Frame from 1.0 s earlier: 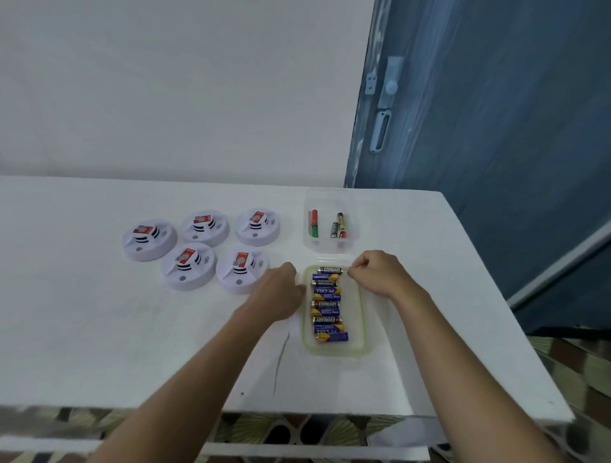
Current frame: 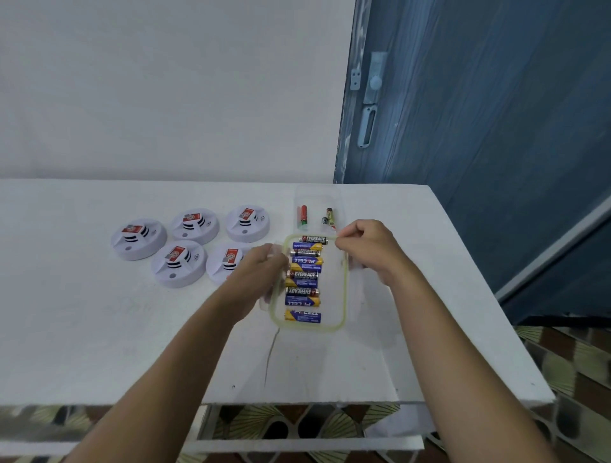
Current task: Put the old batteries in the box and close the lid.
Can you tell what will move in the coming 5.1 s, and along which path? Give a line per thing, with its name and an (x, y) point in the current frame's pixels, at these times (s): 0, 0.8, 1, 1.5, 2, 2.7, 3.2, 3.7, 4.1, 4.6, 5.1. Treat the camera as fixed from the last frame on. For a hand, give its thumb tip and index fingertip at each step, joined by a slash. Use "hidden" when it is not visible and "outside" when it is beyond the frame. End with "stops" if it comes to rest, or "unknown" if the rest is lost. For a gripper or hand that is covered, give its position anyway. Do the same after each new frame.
clear plastic lid with green rim: (310, 282) (280, 222) (272, 220) (286, 205) (304, 194) (320, 212) (326, 224) (321, 226) (315, 237) stops
clear plastic box: (318, 211) (313, 243) (320, 243) (314, 249) (314, 254) (319, 252) (320, 256) (320, 256) (320, 256) (320, 256) (320, 251)
bunch of blue and black batteries: (305, 280) (275, 221) (274, 219) (290, 211) (313, 254) (314, 251) stops
left hand: (285, 258)/(292, 264) (248, 215)/(250, 217) (246, 209)/(240, 209) (274, 204)/(263, 196) (288, 203)/(277, 194) (294, 230)/(291, 220) (285, 245)/(302, 223) (288, 209)/(292, 222) (300, 226)/(274, 229) (303, 226)/(276, 227) (298, 227)/(297, 249)
right hand: (338, 239)/(337, 238) (336, 246)/(339, 221) (338, 256)/(340, 230) (330, 252)/(327, 233) (327, 254)/(327, 231) (347, 243)/(343, 241) (345, 225)/(336, 215) (338, 225)/(336, 214) (341, 223)/(340, 229) (338, 223)/(346, 227) (336, 224)/(349, 225)

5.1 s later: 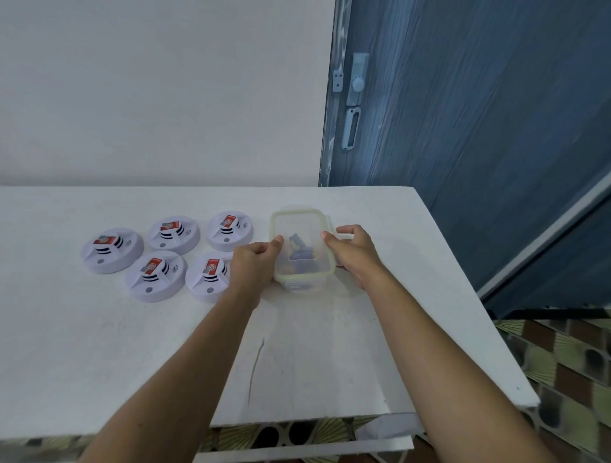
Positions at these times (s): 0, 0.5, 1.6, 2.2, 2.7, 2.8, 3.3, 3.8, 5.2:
clear plastic lid with green rim: (303, 244) (301, 245) (302, 243) (300, 247) (299, 247) (299, 246) (300, 241) (300, 241) (289, 236)
clear plastic box: (304, 261) (303, 263) (304, 260) (301, 259) (299, 260) (299, 260) (301, 253) (301, 253) (290, 250)
left hand: (281, 234)/(280, 257) (282, 235)/(280, 255) (316, 277)/(292, 246) (305, 207)/(299, 217) (303, 209)/(302, 211) (296, 213)/(301, 205) (187, 241)/(185, 234) (159, 246)/(154, 225) (168, 250)/(157, 234)
right hand: (321, 230)/(335, 230) (329, 231)/(333, 253) (328, 233)/(330, 245) (324, 214)/(316, 226) (321, 217)/(326, 207) (318, 220)/(319, 200) (214, 250)/(209, 233) (209, 251)/(220, 235) (259, 233)/(269, 212)

